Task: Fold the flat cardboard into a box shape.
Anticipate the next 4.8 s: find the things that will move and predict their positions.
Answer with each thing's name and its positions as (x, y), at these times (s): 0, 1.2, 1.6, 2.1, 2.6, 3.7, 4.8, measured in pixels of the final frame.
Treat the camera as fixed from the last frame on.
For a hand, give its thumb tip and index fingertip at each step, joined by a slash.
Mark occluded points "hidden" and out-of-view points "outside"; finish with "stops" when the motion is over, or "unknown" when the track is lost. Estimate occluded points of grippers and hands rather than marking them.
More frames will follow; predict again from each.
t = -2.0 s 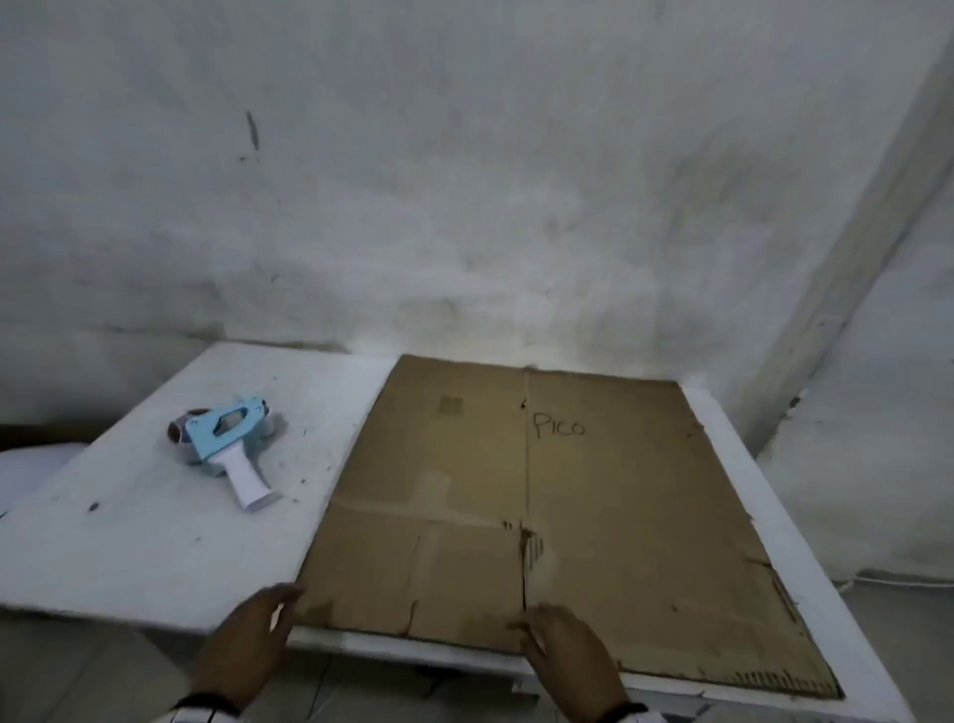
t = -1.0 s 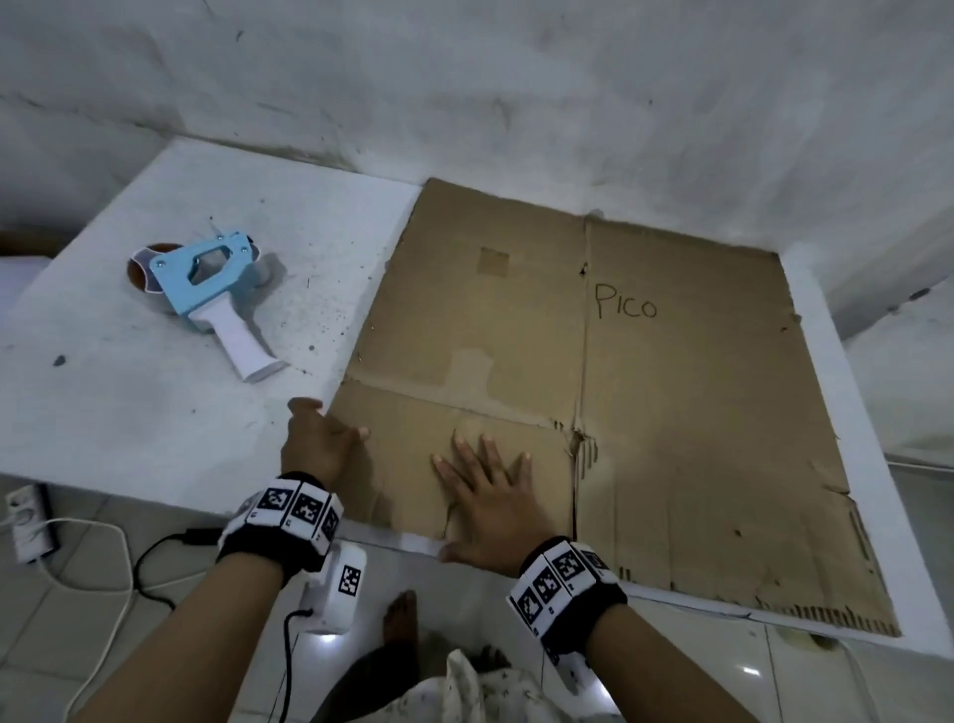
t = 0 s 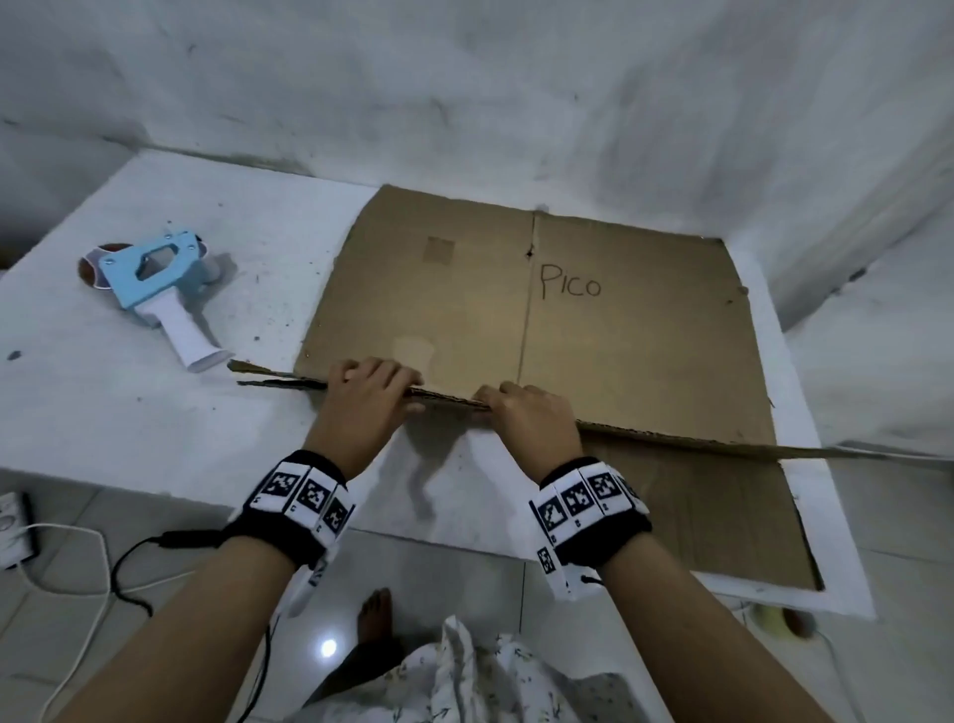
brown cardboard box: (537, 350) (531, 330) (536, 331) (544, 333) (543, 309) (535, 320) (547, 299)
left hand: (417, 410)/(404, 402) (537, 341)/(546, 304) (534, 337)/(535, 302) (531, 335)/(539, 292) (550, 344)/(554, 294) (543, 376)/(507, 343) (544, 218)/(477, 110)
right hand: (493, 427)/(490, 414) (570, 371)/(571, 315) (539, 521)/(541, 454) (597, 539)/(571, 477) (606, 385)/(602, 336) (615, 383)/(647, 352) (753, 276)/(919, 245)

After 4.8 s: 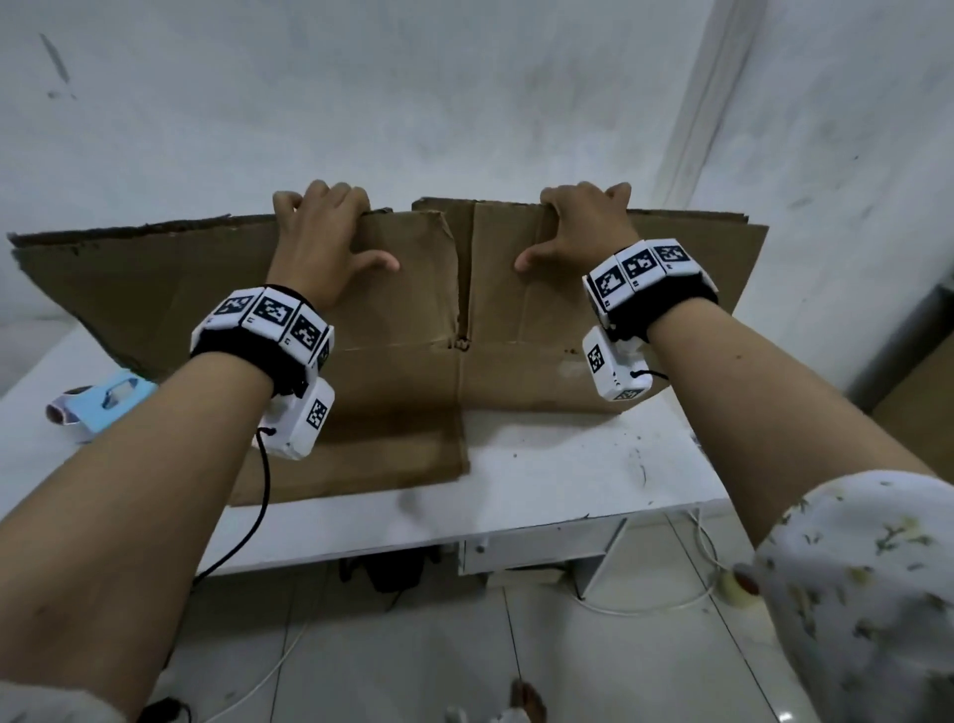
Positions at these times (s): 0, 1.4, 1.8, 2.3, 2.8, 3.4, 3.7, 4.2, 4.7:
brown cardboard box: (440, 335) (460, 286) (448, 297) (440, 291) (440, 310) (423, 309) (369, 308) (318, 320) (312, 326)
left hand: (404, 261)/(360, 222) (442, 168)/(421, 161) (437, 167)/(417, 158) (432, 169)/(417, 144) (429, 175)/(414, 159) (313, 181)/(287, 161) (247, 160)/(250, 139) (157, 151)/(176, 156) (170, 215)/(182, 202)
right hand: (511, 268)/(557, 237) (511, 214)/(517, 141) (510, 344)/(505, 327) (492, 294)/(487, 202) (488, 290)/(496, 256) (438, 202)/(429, 142) (361, 211)/(339, 141) (302, 232)/(291, 153) (331, 226)/(310, 199)

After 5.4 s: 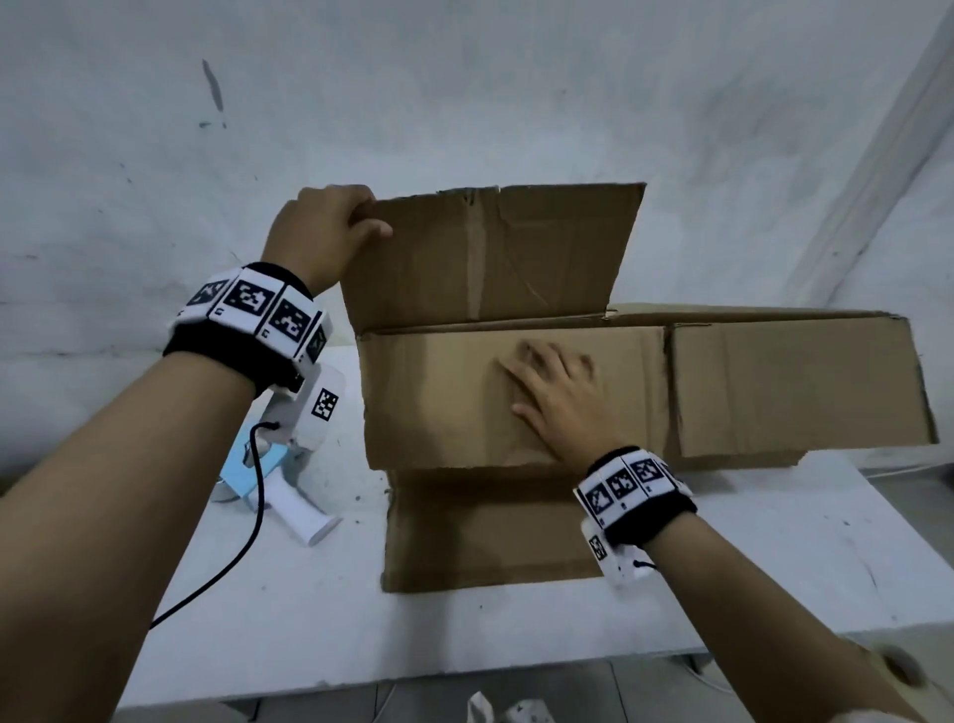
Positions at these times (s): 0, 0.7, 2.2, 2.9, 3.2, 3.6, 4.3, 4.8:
brown cardboard box: (559, 402) (589, 411) (542, 417) (613, 436) (611, 430) (608, 427) (616, 433) (606, 428)
left hand: (392, 218)/(369, 226) (436, 321)/(434, 322) (406, 332)/(399, 338) (476, 371)/(439, 349) (526, 411)/(460, 355) (526, 413)/(473, 336) (591, 433)/(566, 390) (589, 435)/(566, 386)
right hand: (508, 407)/(507, 362) (496, 392)/(500, 327) (614, 416)/(660, 399) (713, 417)/(742, 395) (708, 406)/(729, 383) (698, 402)/(722, 380) (829, 369)/(880, 354) (700, 369)/(671, 335)

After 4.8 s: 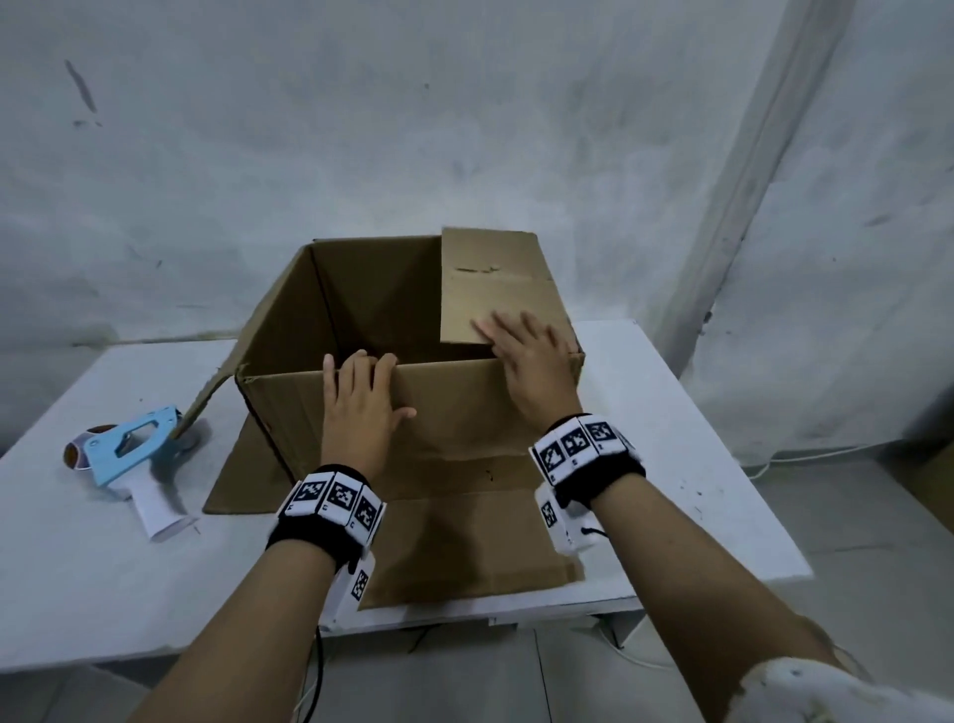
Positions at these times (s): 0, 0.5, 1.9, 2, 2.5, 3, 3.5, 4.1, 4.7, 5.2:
brown cardboard box: (417, 402) (409, 403) (413, 395) (416, 397) (449, 384) (455, 359) (469, 366) (492, 389) (469, 421) (476, 427)
left hand: (407, 410)/(386, 364) (200, 371)/(182, 380) (526, 351)/(500, 326) (542, 342)/(512, 318) (571, 325)/(542, 300) (571, 332)/(539, 320) (574, 330)/(556, 319) (578, 419)/(567, 357) (566, 493)/(558, 452) (387, 453)/(347, 388)
right hand: (499, 345)/(477, 314) (484, 360)/(478, 333) (575, 318)/(556, 311) (572, 310)/(555, 303) (539, 243)/(528, 234) (526, 224)/(527, 225) (535, 267)/(517, 257) (577, 332)/(539, 312) (590, 398)/(555, 375) (595, 337)/(572, 355)

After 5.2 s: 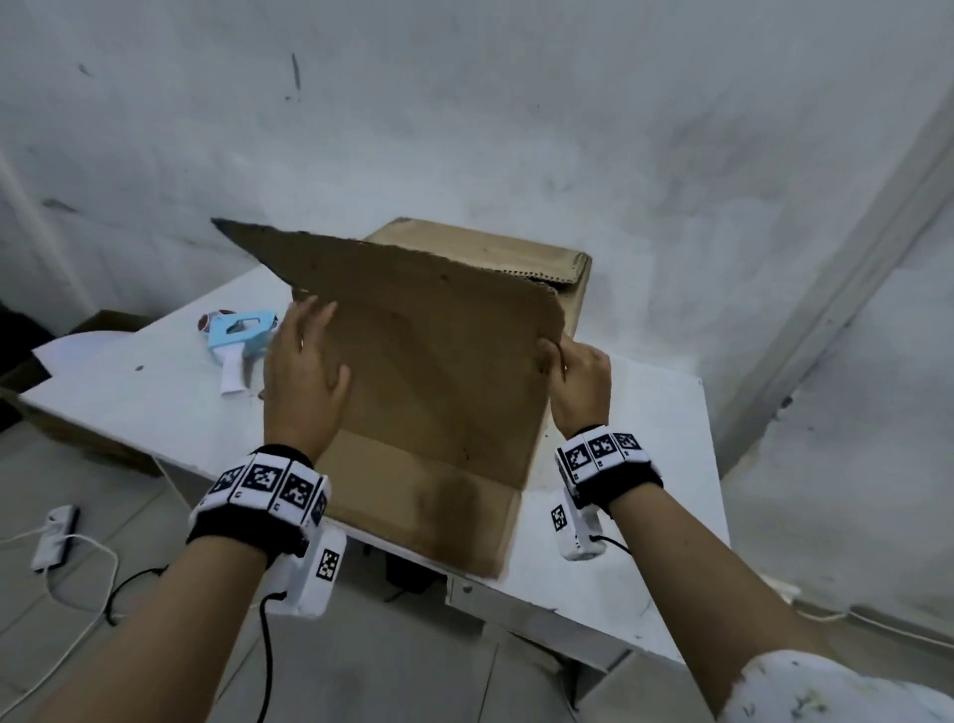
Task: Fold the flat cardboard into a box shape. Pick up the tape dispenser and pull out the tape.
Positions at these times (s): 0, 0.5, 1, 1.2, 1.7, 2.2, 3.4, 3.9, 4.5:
brown cardboard box: (432, 380) (440, 377) (459, 374) (457, 379) (464, 395) (463, 399) (507, 391) stops
left hand: (340, 360)/(327, 301) (359, 318)/(349, 279) (346, 296)/(357, 280) (344, 296)/(356, 277) (383, 283)/(390, 249) (392, 285)/(386, 258) (235, 295)/(255, 295) (154, 362)/(168, 355) (180, 401)/(173, 378)
right hand: (547, 334)/(538, 351) (552, 324)/(558, 331) (543, 346)/(534, 316) (498, 335)/(520, 337) (501, 332)/(543, 267) (498, 331)/(545, 302) (283, 291)/(307, 272) (211, 352)/(224, 352) (216, 378)/(249, 367)

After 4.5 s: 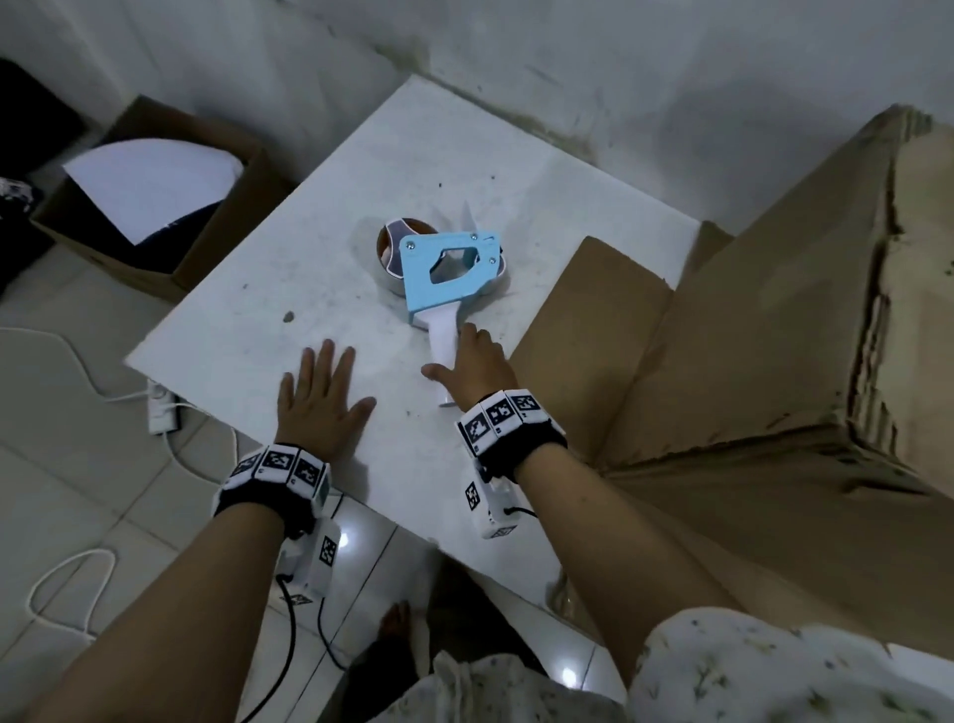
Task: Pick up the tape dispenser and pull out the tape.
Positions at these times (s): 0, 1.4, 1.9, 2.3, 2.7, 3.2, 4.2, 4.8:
blue and white tape dispenser: (444, 279) outside outside outside outside outside outside outside
right hand: (424, 368)/(461, 339) outside unknown

